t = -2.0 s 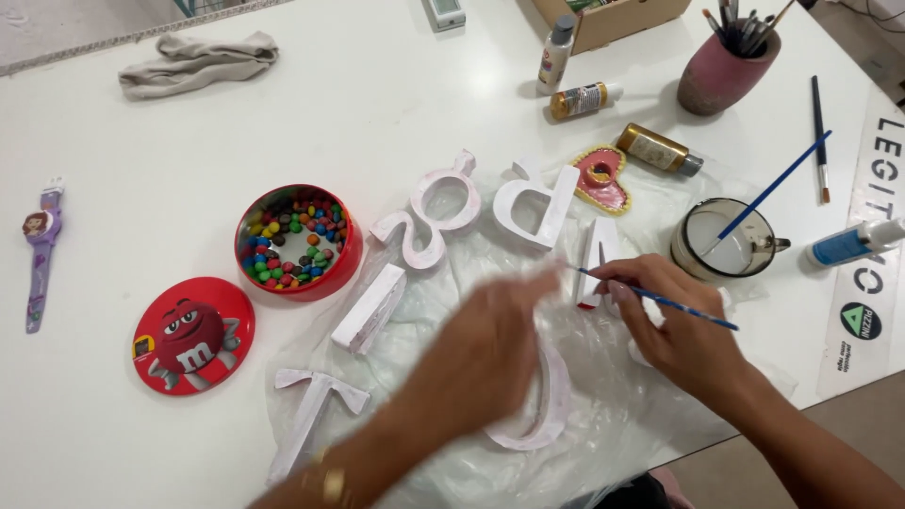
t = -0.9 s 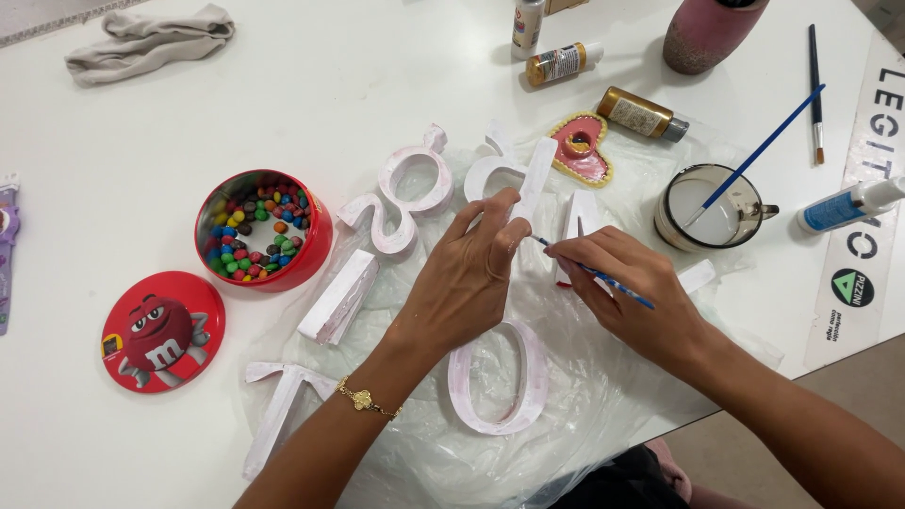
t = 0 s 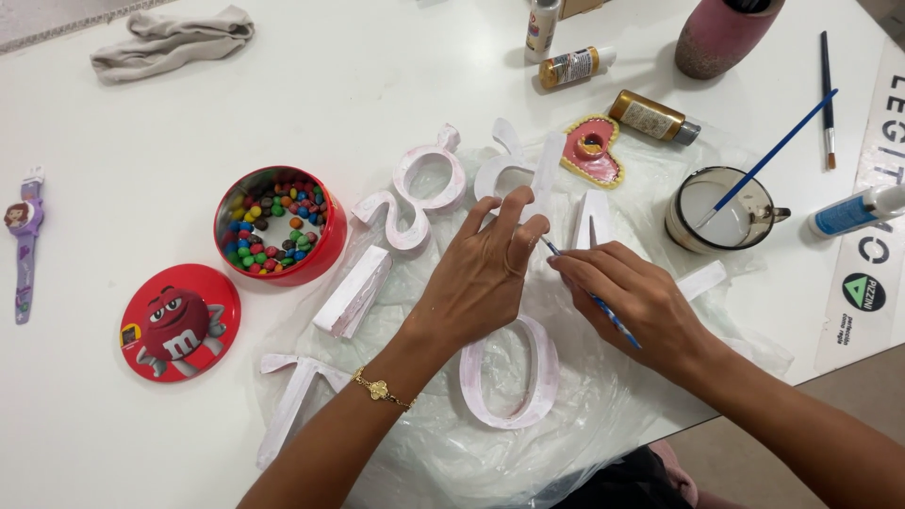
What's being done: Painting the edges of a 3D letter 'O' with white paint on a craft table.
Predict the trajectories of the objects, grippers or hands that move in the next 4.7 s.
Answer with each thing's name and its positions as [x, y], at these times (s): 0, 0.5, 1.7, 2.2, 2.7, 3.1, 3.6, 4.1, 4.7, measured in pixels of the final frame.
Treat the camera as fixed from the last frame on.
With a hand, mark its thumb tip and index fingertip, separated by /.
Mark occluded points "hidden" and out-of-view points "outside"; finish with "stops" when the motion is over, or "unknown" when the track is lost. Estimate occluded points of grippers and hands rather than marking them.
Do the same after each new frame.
blue-handled paintbrush with white paint: [591, 293] [706, 343] [717, 225] [796, 334] [782, 316] [711, 368] [685, 347] [678, 337] [714, 338]
white 3D letter O: [509, 370] [509, 370] [509, 370] [509, 370] [509, 370] [509, 370] [530, 377] [560, 369] [481, 364]
left hand: [494, 253]/[541, 230] [488, 251]/[536, 210] [405, 340]/[408, 308] unknown
right hand: [568, 278]/[554, 265] [661, 314]/[635, 304] [665, 219]/[629, 217] [768, 342]/[757, 295] [698, 398]/[705, 291] [658, 371]/[647, 344] [637, 379]/[619, 347] [632, 377]/[614, 334] [667, 373]/[647, 336]

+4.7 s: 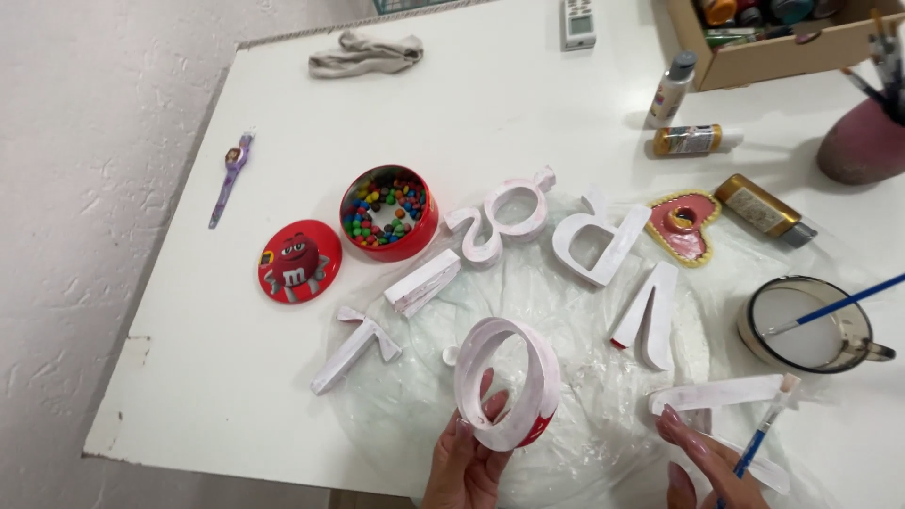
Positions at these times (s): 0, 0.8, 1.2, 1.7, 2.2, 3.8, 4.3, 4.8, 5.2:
blue-handled paintbrush with white paint: [749, 452] [733, 464] [726, 449] [662, 433] [605, 415] [642, 449] [651, 455] [709, 499] [641, 505]
white 3D letter O: [506, 383] [523, 394] [526, 392] [521, 388] [521, 388] [521, 388] [521, 388] [523, 399] [526, 409]
left hand: [465, 421]/[480, 382] [495, 434]/[472, 378] [489, 440]/[452, 371] [428, 393]/[405, 355] [446, 370]/[440, 343] [442, 405]/[434, 384] unknown
right hand: [687, 468]/[674, 421] [704, 489]/[696, 439] [739, 471]/[695, 445] [698, 490]/[679, 444] [565, 392]/[550, 373] [639, 440]/[612, 411] [671, 466]/[634, 445] outside/[669, 469] [639, 500]/[621, 485]

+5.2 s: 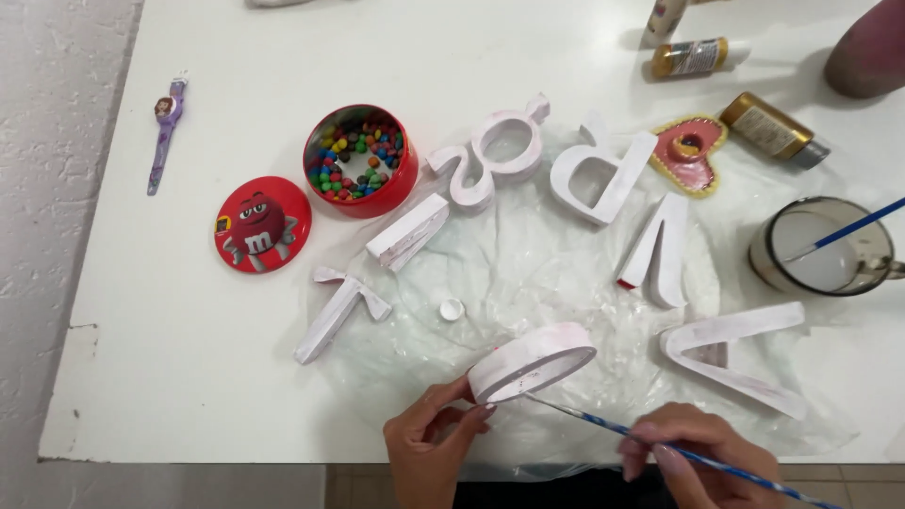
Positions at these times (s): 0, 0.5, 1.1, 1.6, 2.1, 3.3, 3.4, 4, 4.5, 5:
blue-handled paintbrush with white paint: [672, 450] [629, 449] [636, 442] [643, 438] [621, 445] [593, 458] [606, 455] [584, 459] [600, 458] outside
left hand: [490, 408]/[476, 379] [500, 406]/[482, 382] [501, 406]/[485, 388] [503, 404]/[486, 386] [504, 402]/[487, 386] [506, 407]/[486, 391] [506, 406]/[487, 391] [507, 407]/[489, 390] [507, 405]/[489, 390] [501, 409]/[497, 391]
right hand: [669, 445]/[648, 431] [609, 434]/[581, 419] [604, 423]/[580, 409] [601, 417]/[582, 398] [598, 424]/[579, 404] [579, 446]/[570, 423] [580, 445]/[570, 424] [582, 457]/[579, 434] [593, 457]/[586, 430] outside/[861, 457]

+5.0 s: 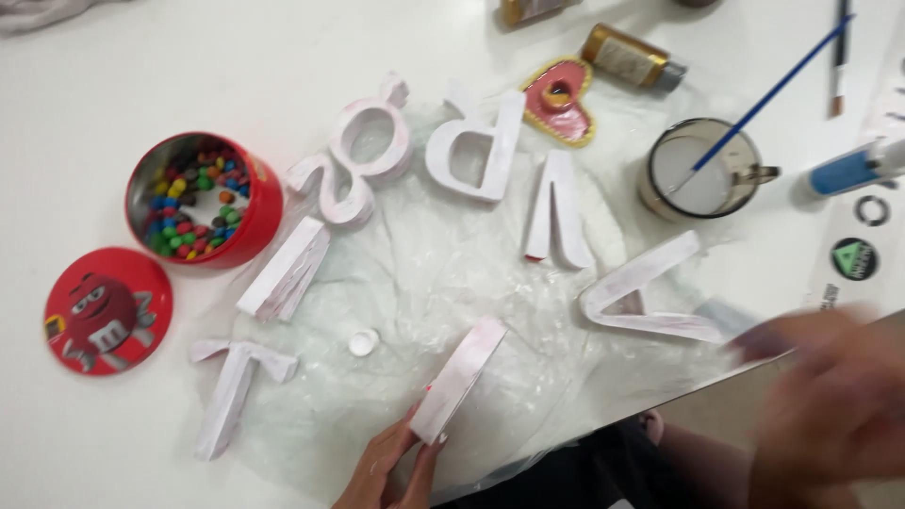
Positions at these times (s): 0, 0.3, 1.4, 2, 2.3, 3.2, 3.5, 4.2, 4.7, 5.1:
blue-handled paintbrush with white paint: [820, 375] [824, 187] [389, 326] [412, 312] [385, 338] [529, 451] [514, 459] [507, 466] [519, 442] [521, 378]
white 3D letter O: [458, 379] [454, 373] [327, 449] [329, 433] [327, 431] [408, 381] [416, 379] stops
left hand: [439, 434]/[427, 420] [435, 436]/[426, 410] outside/[322, 504] [321, 497]/[300, 463] [317, 498]/[300, 466] [390, 436]/[357, 436] [399, 432]/[366, 431] [402, 430]/[371, 428] stops
right hand: [834, 359]/[768, 376] [793, 157]/[775, 174] [366, 347]/[356, 343] [385, 330]/[377, 337] [367, 351]/[359, 349] [503, 437]/[473, 421] [493, 435]/[473, 424] [469, 457]/[444, 437] [481, 420]/[459, 404] [503, 384]/[472, 385]

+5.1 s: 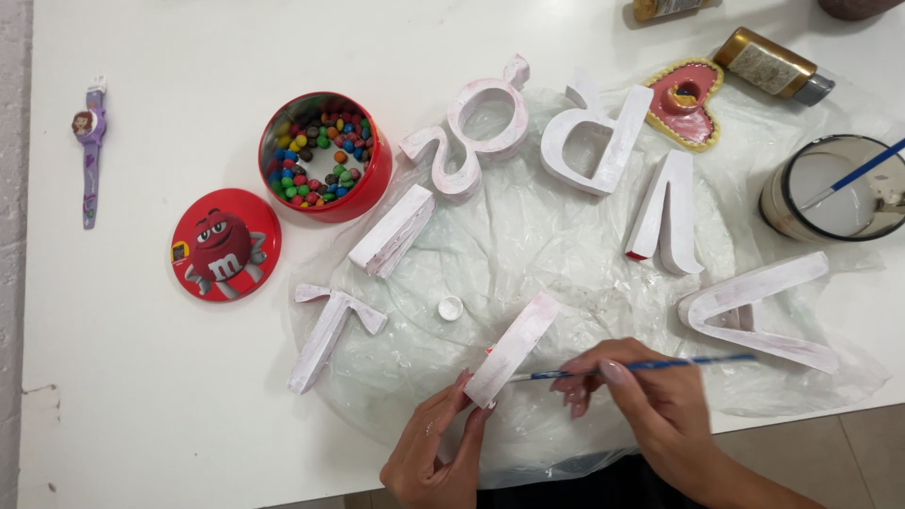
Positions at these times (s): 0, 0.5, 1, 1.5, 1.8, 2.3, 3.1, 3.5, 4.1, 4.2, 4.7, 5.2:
blue-handled paintbrush with white paint: [629, 366] [632, 377] [620, 378] [631, 381] [635, 373] [659, 394] [580, 430] [577, 435] [578, 440] [591, 450] [714, 468] [792, 425]
white 3D letter O: [512, 351] [511, 347] [509, 346] [510, 348] [509, 349] [512, 348] [519, 346] [519, 347] [517, 347] [516, 348] [509, 353] [555, 349]
left hand: [487, 394]/[469, 386] [485, 395]/[470, 385] [483, 395]/[471, 387] [483, 397]/[471, 387] [478, 395]/[472, 386] [482, 396]/[469, 385] [497, 399]/[478, 391] [491, 397]/[480, 392] [492, 397]/[477, 391] [492, 398]/[476, 393] [474, 409]/[453, 384] [458, 365]/[440, 342]
right hand: [612, 368]/[572, 366] [601, 370]/[564, 366] [590, 371]/[551, 371] [588, 377]/[556, 376] [605, 369]/[567, 367] [613, 370]/[586, 362] [568, 436]/[561, 399] [554, 445]/[551, 414] [568, 435]/[563, 409] [580, 469]/[564, 426] outside/[709, 491] [864, 438]/[772, 435]

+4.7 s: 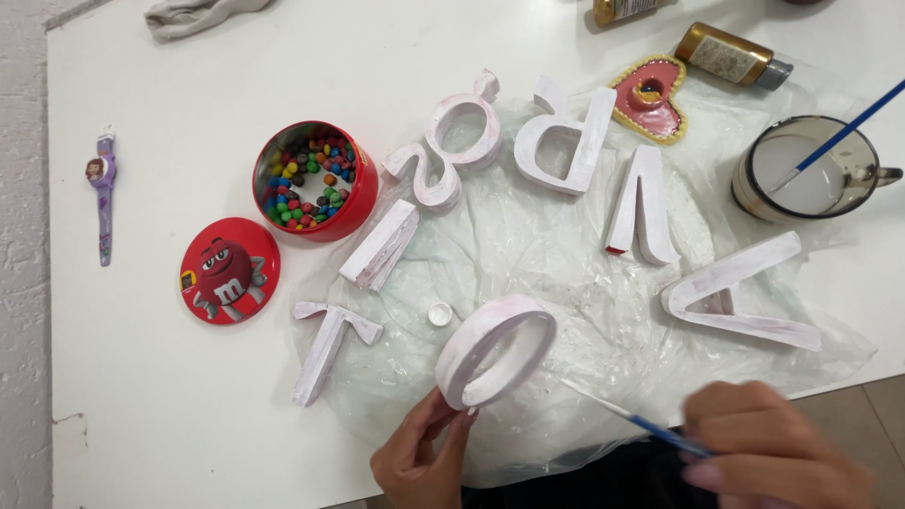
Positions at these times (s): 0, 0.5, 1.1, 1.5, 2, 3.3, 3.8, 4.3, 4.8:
blue-handled paintbrush with white paint: [686, 445] [758, 399] [591, 354] [557, 350] [716, 337] [803, 392] [826, 348] [660, 371] [682, 374]
white 3D letter O: [496, 352] [538, 344] [538, 344] [538, 344] [538, 344] [562, 381] [517, 386] [557, 408] [561, 401]
left hand: [468, 408]/[445, 385] [447, 366]/[426, 344] [462, 325]/[447, 300] [456, 324]/[451, 301] [451, 330]/[434, 291] [534, 386]/[526, 349] [464, 411]/[445, 376] [486, 420]/[486, 389] [485, 406]/[492, 376]
right hand: [727, 494]/[683, 468] [822, 406]/[741, 410] [572, 349]/[551, 343] [531, 352]/[514, 350] [703, 336]/[660, 326] [850, 397]/[803, 381] [863, 362]/[822, 360] [675, 364]/[646, 367] [672, 385]/[654, 377]

